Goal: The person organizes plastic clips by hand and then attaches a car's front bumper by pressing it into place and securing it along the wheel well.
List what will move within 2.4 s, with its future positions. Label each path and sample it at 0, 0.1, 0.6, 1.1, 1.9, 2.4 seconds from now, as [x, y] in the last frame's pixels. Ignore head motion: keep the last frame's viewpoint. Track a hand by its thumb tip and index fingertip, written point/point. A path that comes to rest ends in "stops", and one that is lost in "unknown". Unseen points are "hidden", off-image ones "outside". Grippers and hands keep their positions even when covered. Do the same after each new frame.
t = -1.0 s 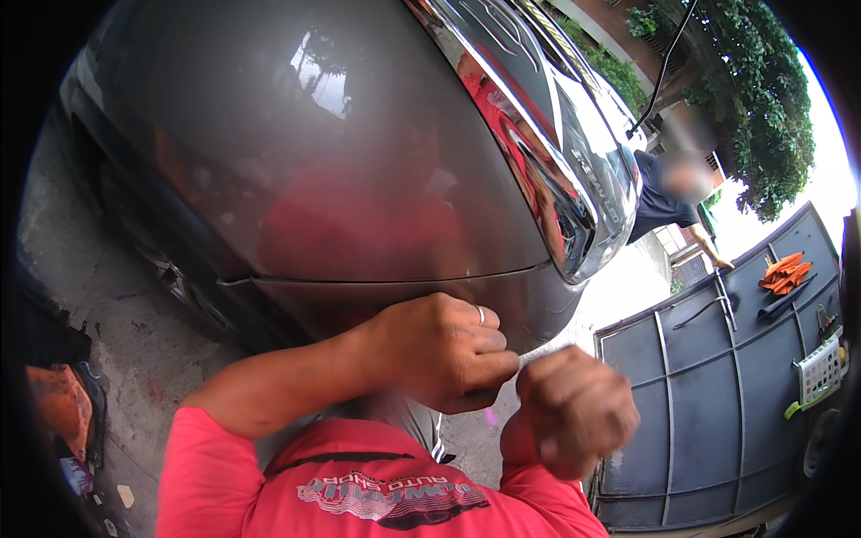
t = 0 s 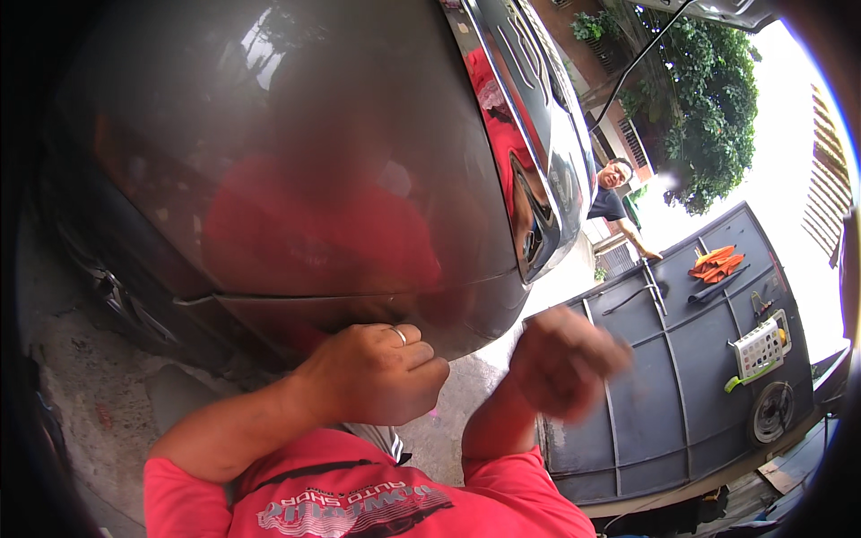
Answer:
left hand: [423, 378]/[414, 381] [422, 380]/[415, 378] [429, 363]/[438, 343] [208, 380]/[129, 326] [215, 320]/[212, 295] [224, 332]/[224, 320]
right hand: [579, 343]/[563, 338] [562, 297]/[543, 290] [522, 327]/[535, 291] [489, 336]/[514, 283] [504, 344]/[532, 299] [493, 339]/[518, 295]

